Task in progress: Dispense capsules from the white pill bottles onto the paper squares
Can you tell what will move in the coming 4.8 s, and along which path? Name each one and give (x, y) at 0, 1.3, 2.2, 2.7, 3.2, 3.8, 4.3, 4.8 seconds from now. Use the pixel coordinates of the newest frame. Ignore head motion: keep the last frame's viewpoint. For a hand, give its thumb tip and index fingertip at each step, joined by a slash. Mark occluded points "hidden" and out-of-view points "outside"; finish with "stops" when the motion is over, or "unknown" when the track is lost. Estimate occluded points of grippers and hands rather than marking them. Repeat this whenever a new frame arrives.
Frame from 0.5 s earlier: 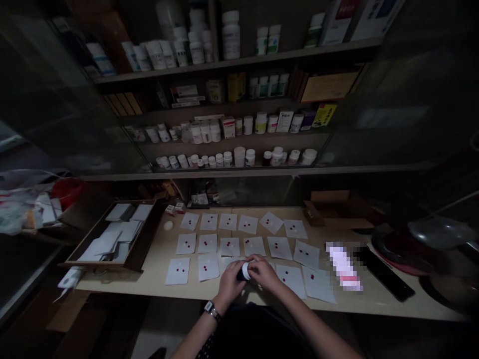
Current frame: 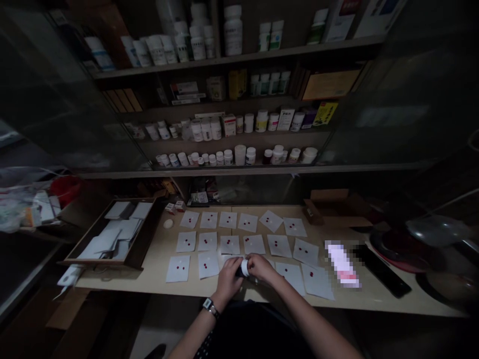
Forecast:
white pill bottle with dark blue label: (242, 269) (247, 267) (243, 265) (252, 258) stops
left hand: (239, 278)/(245, 260) (241, 276)/(249, 258) (237, 272)/(242, 254) (245, 265)/(256, 251) (243, 263)/(255, 248) (242, 265)/(249, 249) (243, 269)/(252, 252) (246, 269)/(252, 252)

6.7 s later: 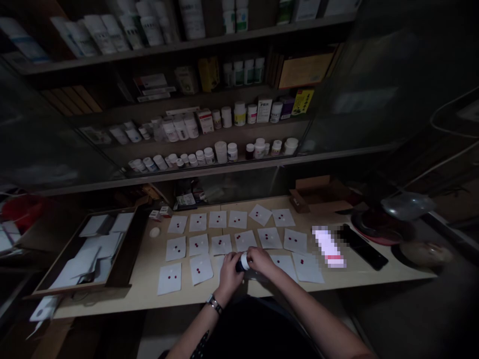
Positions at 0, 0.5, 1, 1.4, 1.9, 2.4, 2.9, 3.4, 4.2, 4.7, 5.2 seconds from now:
right hand: (250, 263)/(246, 263) (251, 256)/(248, 259) (284, 266)/(282, 270) (264, 259)/(261, 261) (252, 266)/(248, 268) (255, 270)/(250, 272) (253, 266)/(248, 270) (282, 244)/(280, 246) (255, 269)/(250, 270) (252, 264)/(247, 266) (306, 264)/(303, 266)

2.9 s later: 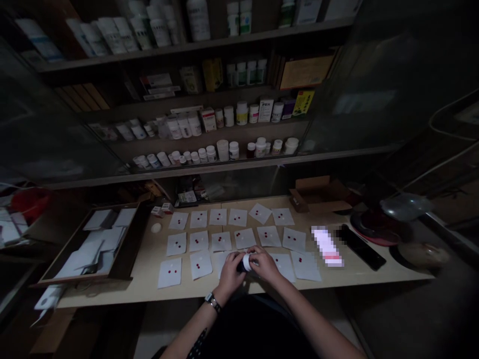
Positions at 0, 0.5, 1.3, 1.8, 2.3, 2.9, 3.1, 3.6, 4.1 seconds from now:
white pill bottle with dark blue label: (244, 263) (247, 264) (248, 263) (243, 261) (243, 258) (234, 259) (219, 264) (182, 260) (161, 258)
left hand: (242, 273)/(247, 254) (243, 273)/(248, 254) (243, 272)/(250, 254) (240, 270)/(246, 251) (238, 267)/(243, 248) (231, 269)/(237, 249) (214, 276)/(221, 254) (178, 272)/(186, 250) (156, 268)/(161, 249)
right hand: (251, 262)/(247, 265) (281, 241)/(278, 243) (253, 265)/(248, 266) (250, 260)/(245, 262) (304, 261)/(301, 264) (241, 256)/(238, 259) (226, 265)/(222, 267) (191, 259)/(186, 263) (184, 221)/(183, 223)

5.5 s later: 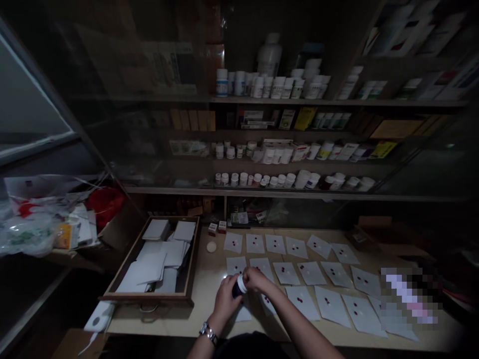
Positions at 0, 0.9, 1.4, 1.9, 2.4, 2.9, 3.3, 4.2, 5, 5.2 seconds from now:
white pill bottle with dark blue label: (239, 286) (233, 282) (234, 287) (242, 291) (244, 287) (231, 286) (230, 288) (248, 294) (256, 285) (257, 287)
left hand: (239, 298)/(242, 277) (229, 293)/(232, 274) (232, 296)/(235, 276) (242, 300)/(245, 281) (242, 296)/(246, 278) (227, 295)/(230, 277) (229, 296)/(231, 279) (244, 304)/(251, 284) (257, 293)/(255, 276) (257, 295)/(254, 277)
right hand: (249, 287)/(244, 289) (245, 268)/(241, 268) (241, 283)/(238, 285) unknown

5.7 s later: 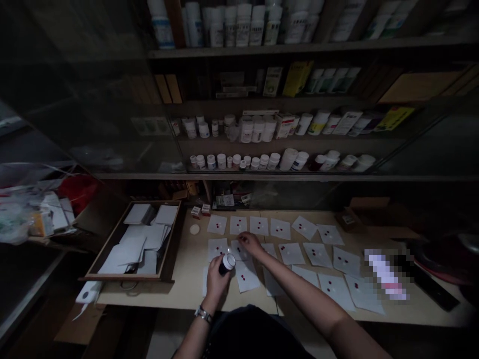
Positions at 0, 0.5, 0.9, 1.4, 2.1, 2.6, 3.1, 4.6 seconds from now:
white pill bottle with dark blue label: (227, 264) (233, 270) (227, 272) (220, 272) (229, 275) (231, 280) (223, 281) (223, 277)
left hand: (227, 271)/(225, 255) (231, 279)/(234, 261) (225, 280)/(229, 262) (221, 277)/(220, 262) (225, 284)/(230, 266) (228, 289)/(234, 270) (216, 289)/(227, 271) (216, 286)/(228, 269)
right hand: (239, 239)/(235, 240) (241, 272)/(238, 273) (233, 271)/(229, 273) (247, 252)/(244, 252) (234, 276)/(230, 278) (239, 282)/(236, 281) unknown

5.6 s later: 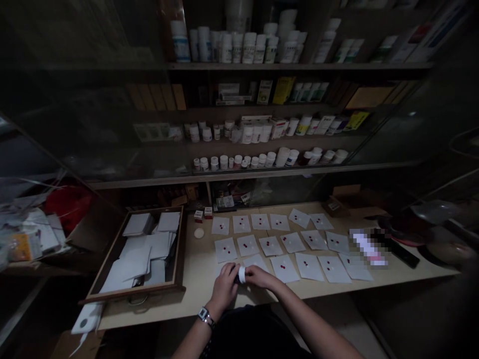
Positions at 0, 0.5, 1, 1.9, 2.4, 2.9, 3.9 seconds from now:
white pill bottle with dark blue label: (239, 275) (240, 275) (239, 274) (231, 268) (233, 270) (245, 272) (278, 268)
left hand: (233, 285)/(241, 265) (234, 285)/(242, 266) (234, 285)/(242, 265) (233, 277)/(232, 260) (233, 277)/(233, 260) (242, 281)/(248, 262) (278, 279)/(278, 258)
right hand: (245, 281)/(243, 285) (248, 278)/(245, 278) (246, 278)/(242, 281) (257, 255)/(254, 259) (258, 264)/(255, 261) (252, 274)/(248, 275) unknown

